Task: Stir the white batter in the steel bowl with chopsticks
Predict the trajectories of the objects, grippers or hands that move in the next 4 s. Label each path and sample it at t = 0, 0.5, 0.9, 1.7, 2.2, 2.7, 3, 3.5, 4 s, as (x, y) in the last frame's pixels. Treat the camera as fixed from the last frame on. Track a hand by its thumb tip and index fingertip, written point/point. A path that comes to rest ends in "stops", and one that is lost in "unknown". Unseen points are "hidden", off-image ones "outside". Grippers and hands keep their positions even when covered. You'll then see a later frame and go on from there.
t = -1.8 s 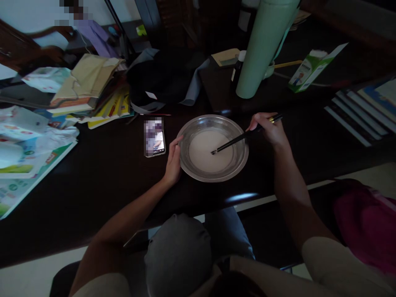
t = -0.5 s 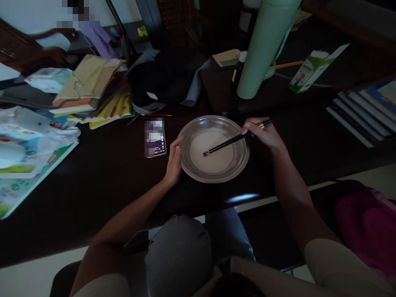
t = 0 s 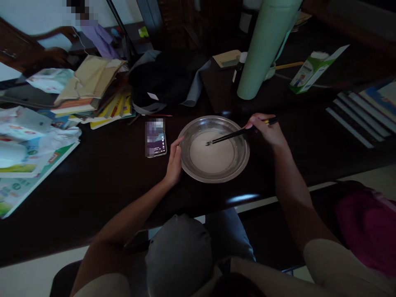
pair of black chopsticks: (242, 131) (251, 134) (249, 135) (249, 137) (238, 139) (246, 133) (241, 134) (248, 135) (240, 138)

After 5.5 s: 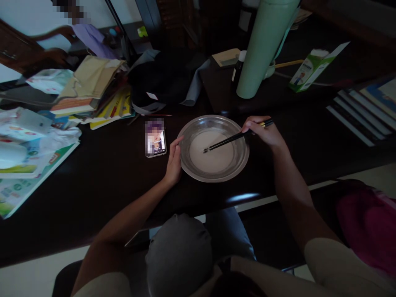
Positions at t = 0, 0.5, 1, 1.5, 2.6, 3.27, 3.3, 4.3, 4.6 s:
pair of black chopsticks: (239, 135) (249, 133) (239, 139) (244, 132) (248, 136) (249, 135) (247, 137) (246, 136) (249, 134)

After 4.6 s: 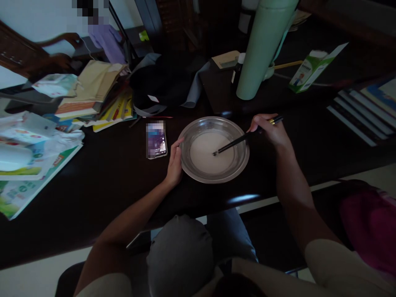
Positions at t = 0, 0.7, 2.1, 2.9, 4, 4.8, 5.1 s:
pair of black chopsticks: (249, 135) (247, 136) (247, 138) (239, 142) stops
right hand: (250, 119)/(248, 132) (249, 121)/(246, 132) (248, 121)/(247, 133) (245, 125)/(244, 135) stops

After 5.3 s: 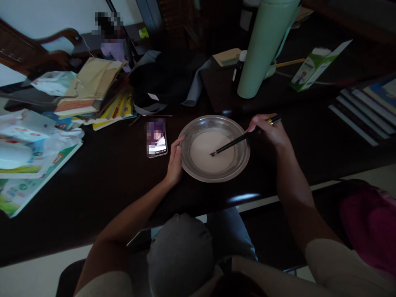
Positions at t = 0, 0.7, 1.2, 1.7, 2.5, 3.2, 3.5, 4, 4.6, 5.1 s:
pair of black chopsticks: (246, 136) (247, 134) (238, 139) (242, 133) (244, 137) (244, 138) (247, 135) (239, 138) (250, 135) (239, 138)

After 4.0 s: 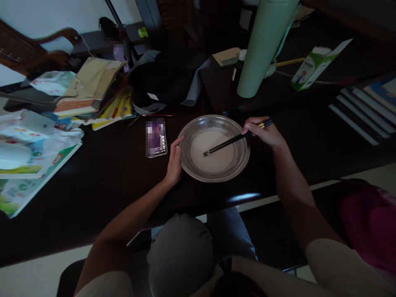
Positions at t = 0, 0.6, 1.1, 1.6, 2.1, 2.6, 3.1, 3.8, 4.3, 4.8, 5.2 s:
pair of black chopsticks: (238, 138) (250, 135) (238, 138) (242, 134) (243, 139) (239, 134) (250, 132) (248, 131) (247, 138) (240, 133) (246, 131)
right hand: (245, 123)/(244, 132) (252, 117)/(249, 130) (246, 123)/(244, 133) (248, 120)/(245, 131) (246, 122)/(245, 134) (246, 121)/(244, 132) (252, 115)/(250, 129) (253, 116)/(250, 129) (250, 120)/(248, 132) (249, 121)/(246, 132) (252, 116)/(250, 128)

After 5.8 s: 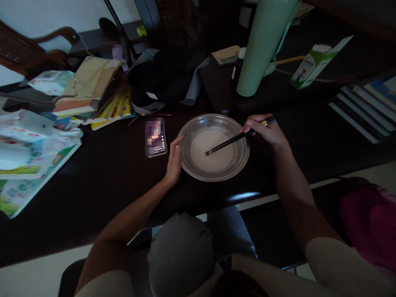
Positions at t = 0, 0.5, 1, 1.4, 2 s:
pair of black chopsticks: (241, 136) (250, 131) (242, 135) (241, 133) (246, 137)

